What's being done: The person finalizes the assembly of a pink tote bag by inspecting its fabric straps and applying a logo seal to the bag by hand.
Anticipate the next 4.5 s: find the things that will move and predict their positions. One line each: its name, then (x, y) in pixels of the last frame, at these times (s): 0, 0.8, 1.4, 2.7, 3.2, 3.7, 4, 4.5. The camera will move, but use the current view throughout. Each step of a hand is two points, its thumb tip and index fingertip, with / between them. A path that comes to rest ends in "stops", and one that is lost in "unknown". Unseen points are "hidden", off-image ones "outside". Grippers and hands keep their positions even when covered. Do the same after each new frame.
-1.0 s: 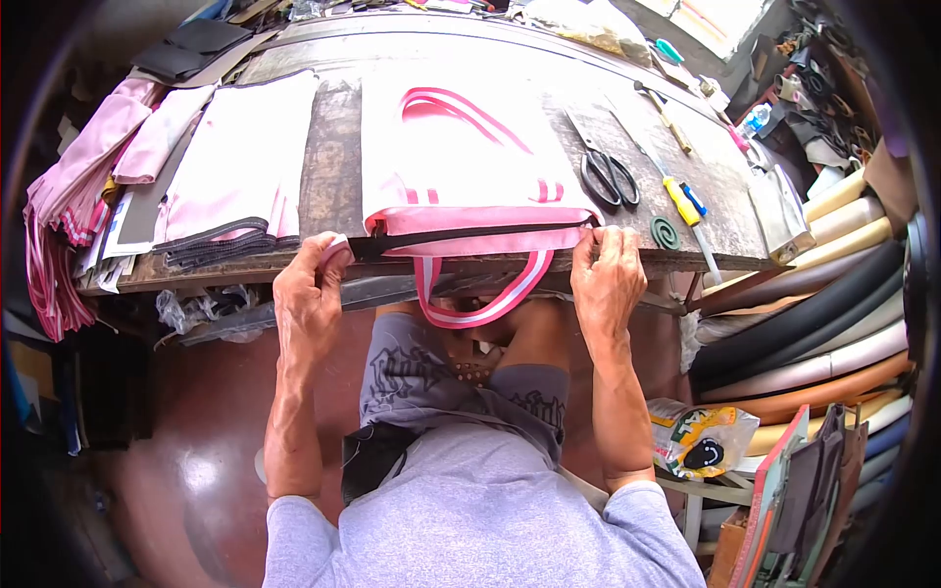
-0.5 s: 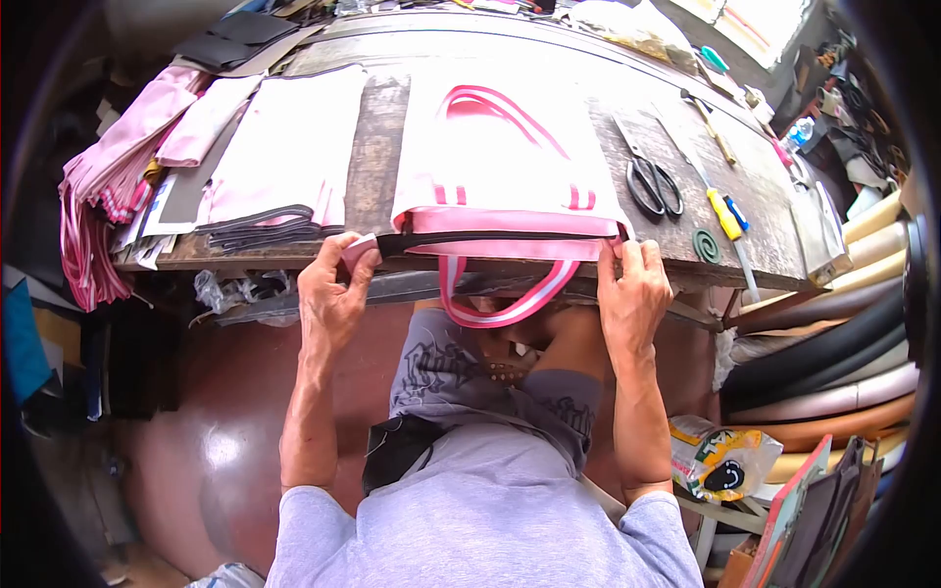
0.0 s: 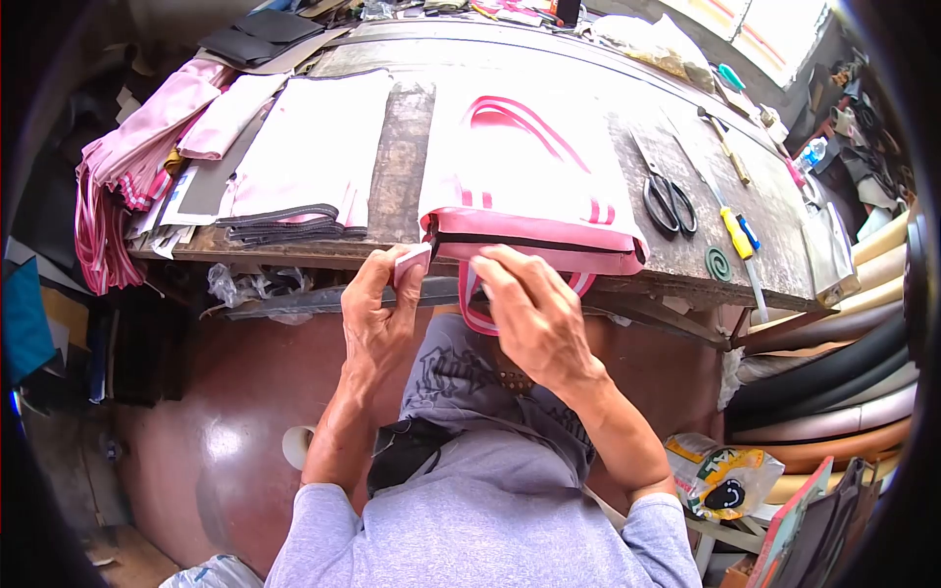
pink tote bag with striped straps: (526, 176) (502, 174) (503, 175) (506, 173) (506, 171) (508, 172) (512, 172) (518, 175)
left hand: (419, 269)/(416, 251) (406, 268)/(432, 243) (416, 252)/(410, 233) (417, 250)/(407, 214) (415, 237)/(404, 216) (415, 242)/(421, 228) (436, 245)/(425, 216) (433, 238)/(431, 213)
right hand: (494, 293)/(485, 262) (449, 277)/(444, 257) (448, 258)/(466, 244) (434, 227)/(450, 224) (438, 230)/(448, 221) (506, 245)/(499, 221) (468, 244)/(462, 216) (468, 260)/(466, 241)

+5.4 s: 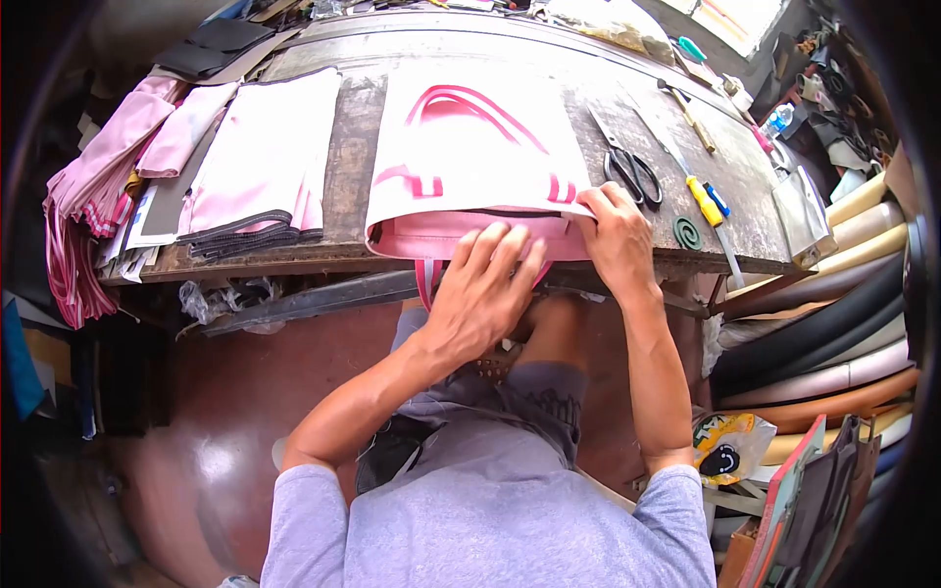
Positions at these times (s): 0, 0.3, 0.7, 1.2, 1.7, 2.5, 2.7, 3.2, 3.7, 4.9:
left hand: (524, 282)/(529, 240) (516, 259)/(488, 217) (453, 254)/(418, 220) (453, 262)/(432, 206) (451, 246)/(412, 178) (447, 393)/(493, 362) (417, 421)/(442, 397) (441, 326)/(429, 311) (436, 322)/(439, 317) (476, 327)/(461, 308)
right hand: (575, 216)/(585, 202) (582, 219)/(583, 197) (571, 236)/(577, 203) (586, 230)/(604, 167) (550, 286)/(569, 206) (574, 246)/(576, 204) (572, 248)/(574, 206) (510, 321)/(523, 302) (504, 330)/(493, 318) (484, 349)/(486, 352)

